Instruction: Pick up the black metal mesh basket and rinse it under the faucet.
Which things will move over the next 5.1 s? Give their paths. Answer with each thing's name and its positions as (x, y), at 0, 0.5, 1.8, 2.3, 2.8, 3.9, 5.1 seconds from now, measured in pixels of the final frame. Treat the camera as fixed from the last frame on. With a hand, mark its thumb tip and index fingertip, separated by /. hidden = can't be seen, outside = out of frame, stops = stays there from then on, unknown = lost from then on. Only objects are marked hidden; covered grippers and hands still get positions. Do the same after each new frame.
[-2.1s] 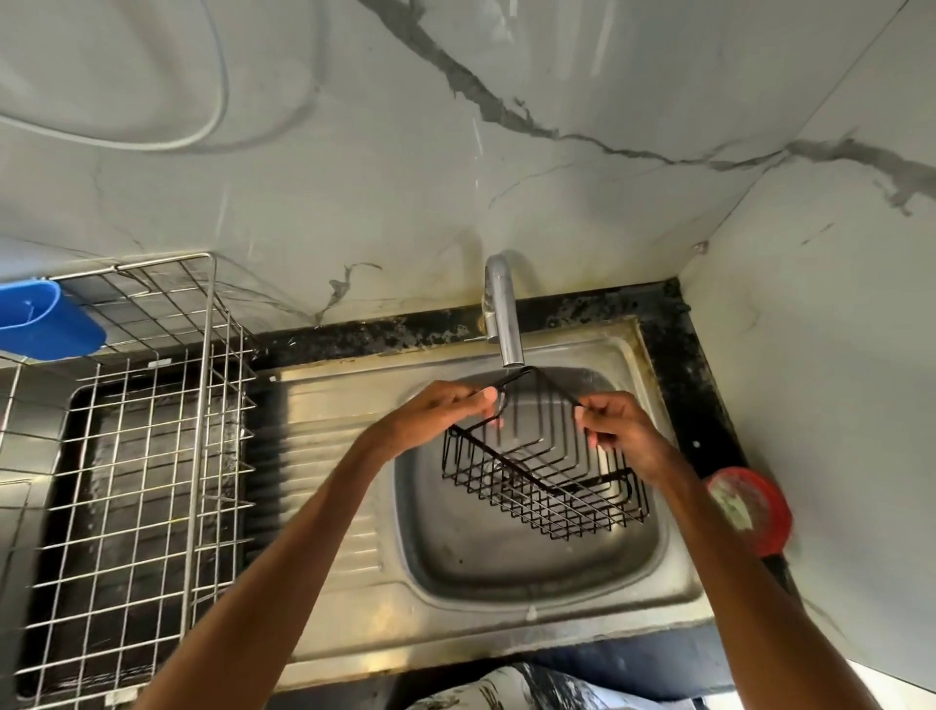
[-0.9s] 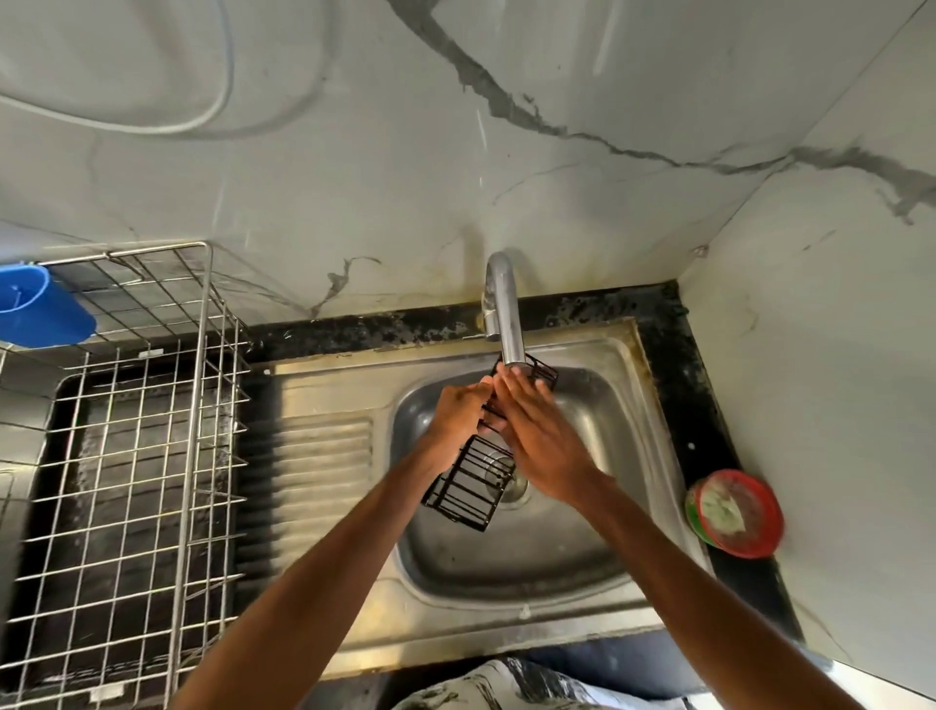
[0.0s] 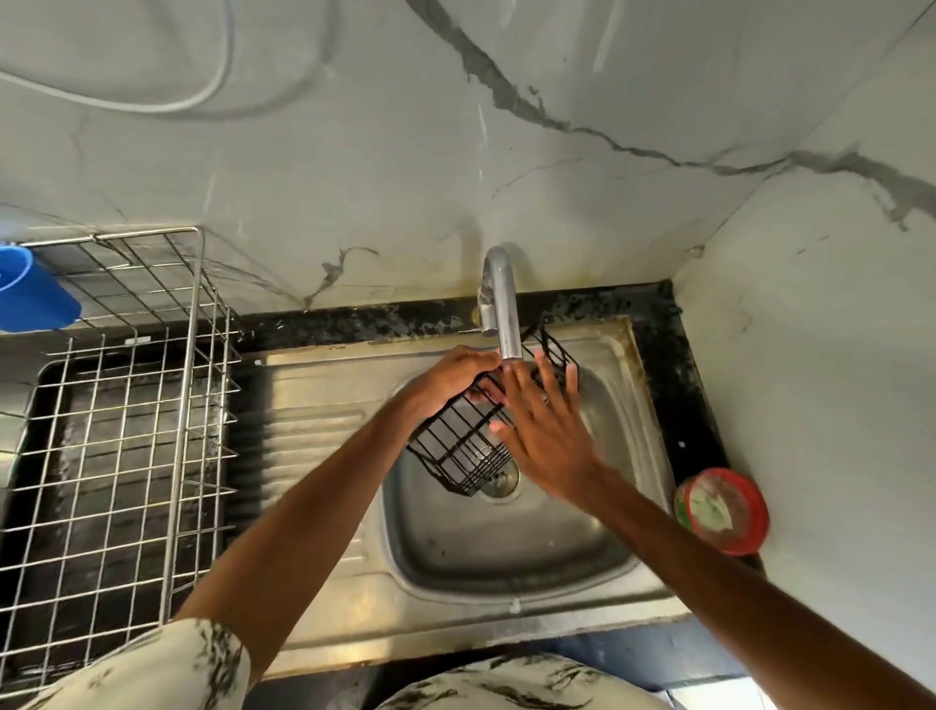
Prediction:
black wire mesh basket: (490, 414) (514, 435) hidden hidden (438, 389) (462, 418) (552, 462)
left hand: (499, 361)/(510, 378) (490, 382)/(513, 398) unknown
right hand: (495, 416)/(511, 366) (521, 429)/(544, 391) unknown

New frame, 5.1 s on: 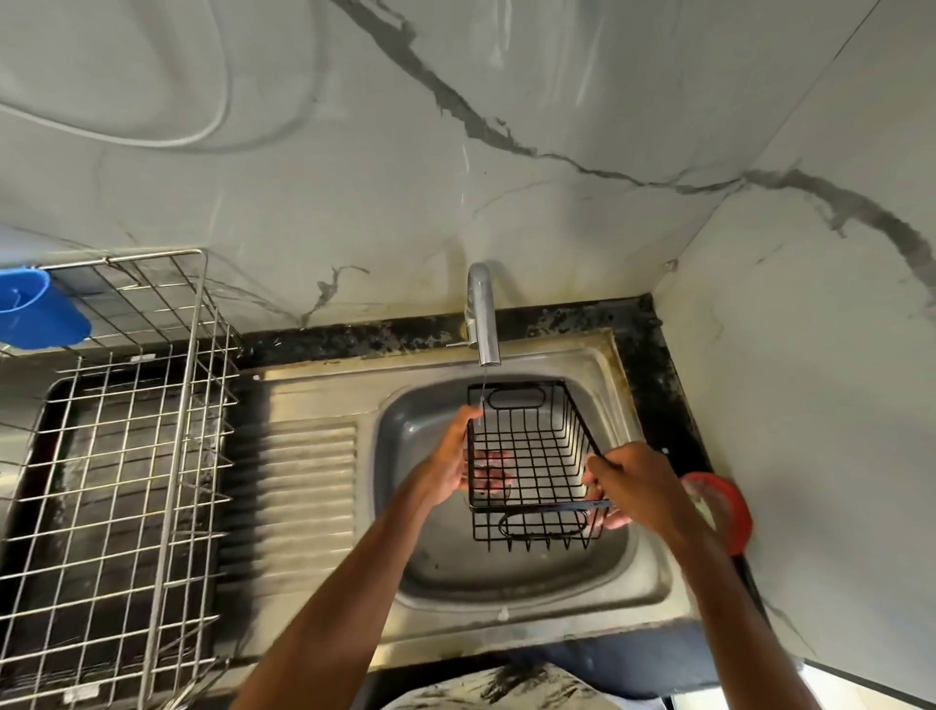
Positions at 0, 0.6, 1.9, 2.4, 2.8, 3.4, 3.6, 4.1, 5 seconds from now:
black wire mesh basket: (534, 466) (489, 449) (492, 432) (496, 423) (498, 432) (497, 437) (496, 433) (490, 425) (461, 440)
left hand: (482, 409)/(488, 426) (443, 387)/(451, 391) (449, 382)/(461, 381) (445, 368)/(457, 356) (453, 384)/(472, 385) (450, 382)/(473, 391) (450, 375)/(473, 384) (442, 367)/(464, 371) (450, 357)/(421, 361)
right hand: (589, 461)/(590, 485) (484, 384)/(465, 375) (496, 382)/(478, 377) (497, 367)/(477, 369) (488, 385)/(476, 382) (486, 395)/(470, 388) (493, 364)/(475, 362) (495, 376)/(481, 380) (481, 389)/(472, 388)

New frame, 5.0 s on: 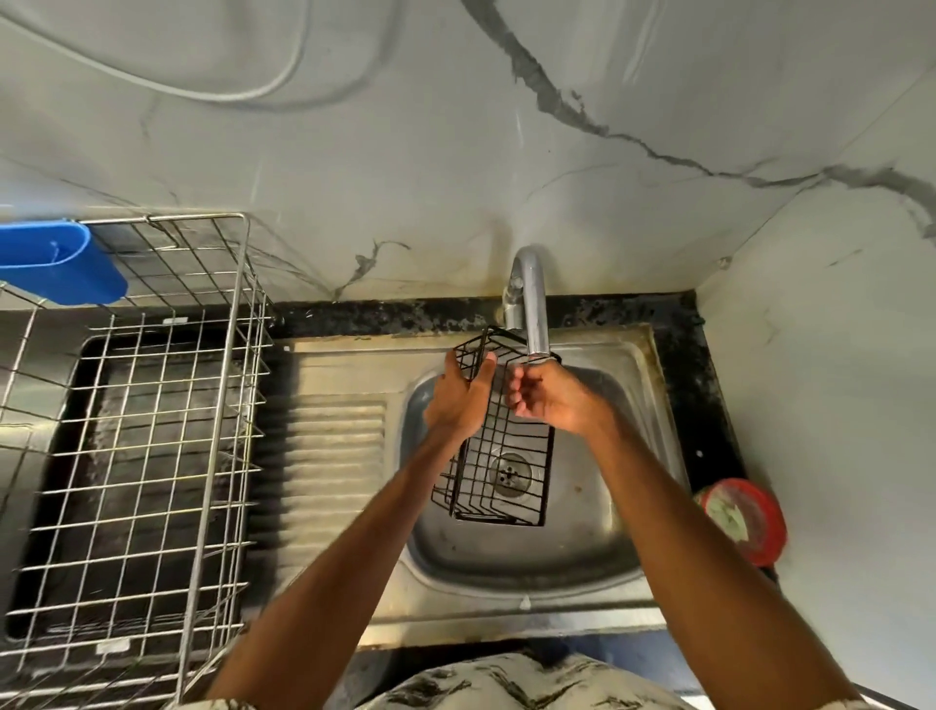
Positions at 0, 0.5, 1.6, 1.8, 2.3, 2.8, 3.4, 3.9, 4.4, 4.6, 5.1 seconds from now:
black wire mesh basket: (497, 429) (500, 430) (494, 421) (496, 422) (500, 424) (504, 417) (492, 429) (469, 435) (456, 431) (459, 432) (465, 434)
left hand: (496, 343)/(459, 344) (504, 363)/(462, 356) (504, 354)/(466, 337) (504, 356)/(468, 336) (505, 367)/(473, 339) (496, 366)/(469, 344) (491, 376)/(462, 356) (447, 380)/(423, 367) (436, 375)/(411, 365) (433, 374)/(407, 364) (435, 377)/(415, 365)
right hand: (520, 377)/(513, 377) (524, 363)/(510, 371) (526, 367)/(516, 386) (533, 346)/(510, 350) (533, 360)/(511, 365) (496, 455)/(486, 459) (502, 426)/(499, 437) (531, 333)/(531, 332) (514, 325)/(498, 329) (518, 326)/(495, 326) (530, 328)/(508, 332)

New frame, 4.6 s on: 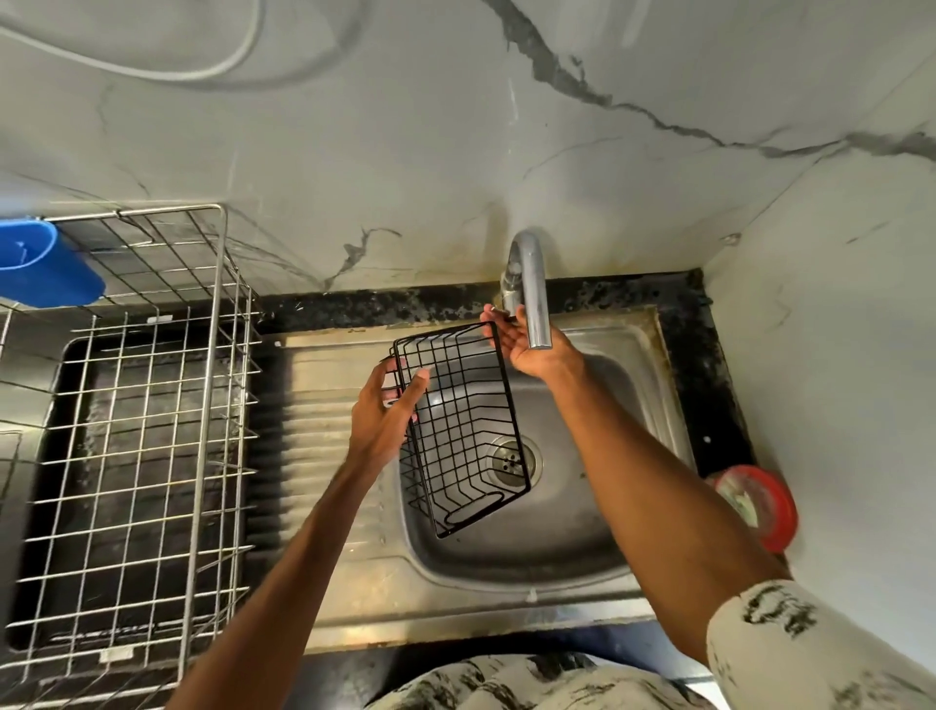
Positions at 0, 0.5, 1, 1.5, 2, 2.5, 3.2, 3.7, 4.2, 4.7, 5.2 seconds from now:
black wire mesh basket: (459, 427) (465, 430) (466, 431) (467, 441) (479, 467) (496, 499) (555, 463) (634, 459) (656, 491) (556, 514) (602, 531)
left hand: (429, 370)/(402, 358) (432, 372)/(411, 359) (430, 373)/(411, 360) (431, 378)/(412, 367) (433, 396)/(415, 382) (450, 433)/(431, 411) (499, 408)/(482, 364) (567, 394)/(500, 366) (692, 516)/(538, 394) (584, 510)/(510, 403) (572, 482)/(566, 448)
right hand: (517, 314)/(493, 315) (530, 315)/(507, 320) (526, 316)/(512, 326) (527, 360)/(518, 351) (562, 384)/(553, 369) (523, 473)/(531, 444) (602, 455)/(627, 417) (682, 473)/(687, 397) (649, 522)/(714, 391) (519, 581)/(637, 430) (599, 576)/(657, 432)

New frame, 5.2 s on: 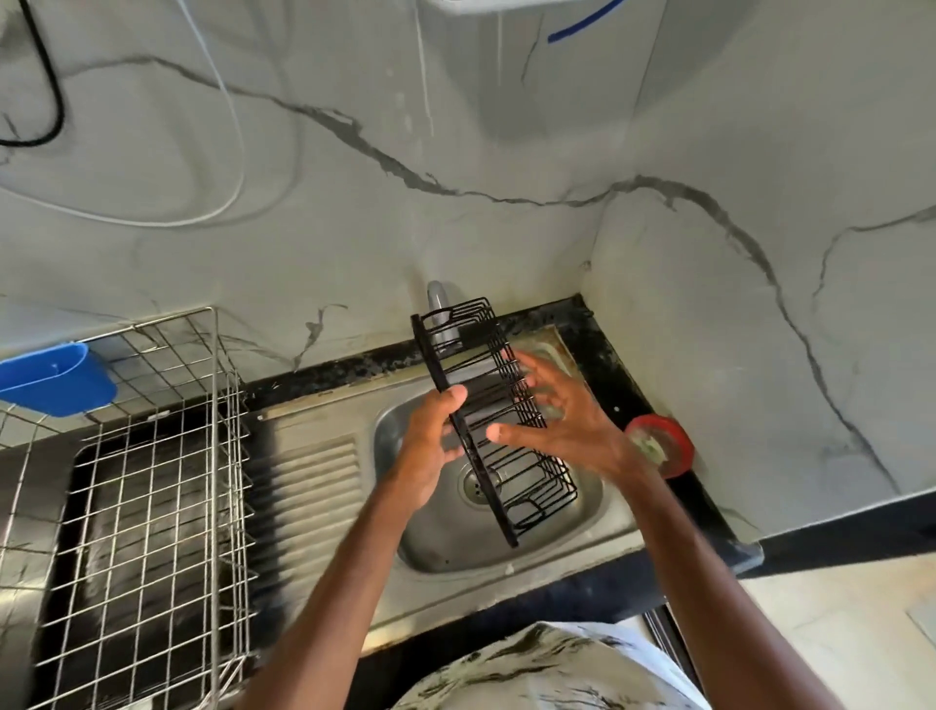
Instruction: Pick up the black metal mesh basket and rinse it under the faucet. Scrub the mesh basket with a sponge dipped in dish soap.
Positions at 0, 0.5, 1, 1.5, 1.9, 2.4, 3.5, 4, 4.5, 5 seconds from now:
black wire mesh basket: (494, 420) (533, 426) (551, 415) (542, 421) stops
pale green sponge: (649, 448) (649, 448) (649, 448) (649, 448) (649, 448) (640, 442) (639, 449) (650, 437) (656, 439) (672, 428)
left hand: (463, 386)/(472, 391) (508, 387)/(523, 388) (543, 387)/(529, 384) (515, 405)/(504, 421) (509, 404)/(495, 415) (514, 405)/(492, 413) (504, 400)/(486, 409) (504, 405)/(491, 412) stops
right hand: (488, 433)/(506, 347) (541, 438)/(541, 341) (529, 443)/(568, 337) (504, 453)/(544, 351) (632, 387)/(622, 384) (641, 455)/(653, 437) (627, 452)/(639, 452) (645, 440)/(654, 427) (657, 432)/(657, 433) (671, 433)/(659, 419)

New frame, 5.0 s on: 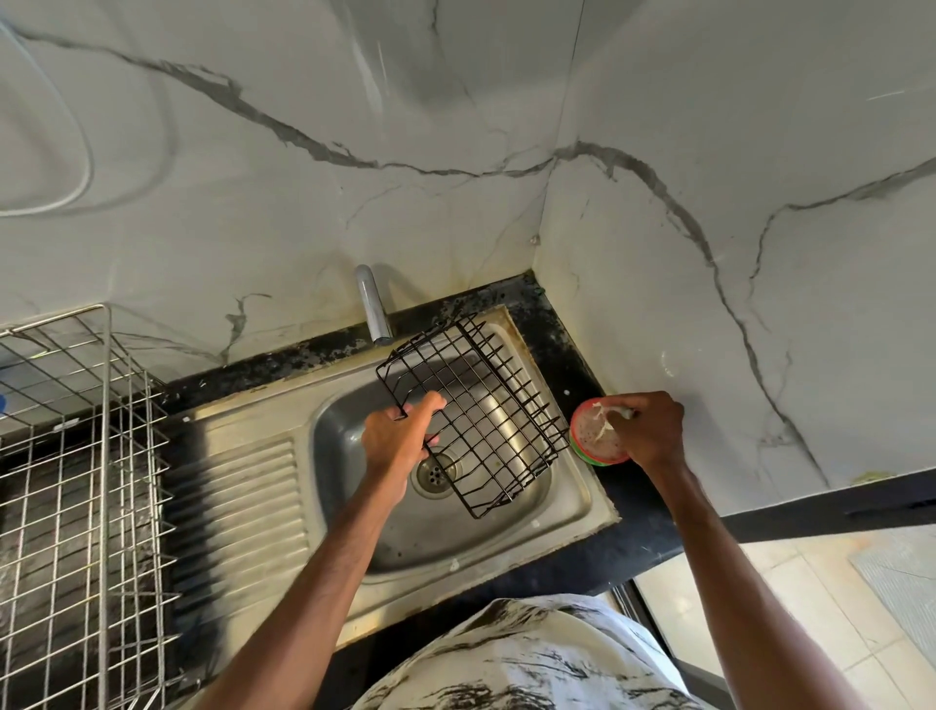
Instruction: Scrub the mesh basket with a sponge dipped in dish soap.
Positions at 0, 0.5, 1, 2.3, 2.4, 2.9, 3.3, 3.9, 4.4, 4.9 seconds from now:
black wire mesh basket: (474, 414) (475, 417) (475, 421) (471, 434) (472, 433) (480, 435) (462, 424) (453, 420) stops
pale green sponge: (616, 414) (625, 407) (607, 405) (468, 339) (453, 345) (486, 339) (456, 351) (436, 363) (444, 364) (432, 375)
left hand: (441, 403)/(426, 413) (442, 405)/(428, 413) (443, 411)/(423, 414) (459, 412)/(427, 406) (461, 408)/(428, 406) (461, 416)/(430, 414) (447, 407)/(420, 408) (440, 401)/(418, 411) stops
right hand: (615, 420)/(602, 406) (618, 411)/(605, 399) (601, 411)/(594, 390) (498, 349)/(482, 323) (482, 358)/(458, 337) (523, 345)/(496, 323) (491, 363)/(456, 355) (473, 379)/(436, 373) (488, 382)/(447, 371) (472, 396)/(436, 383)

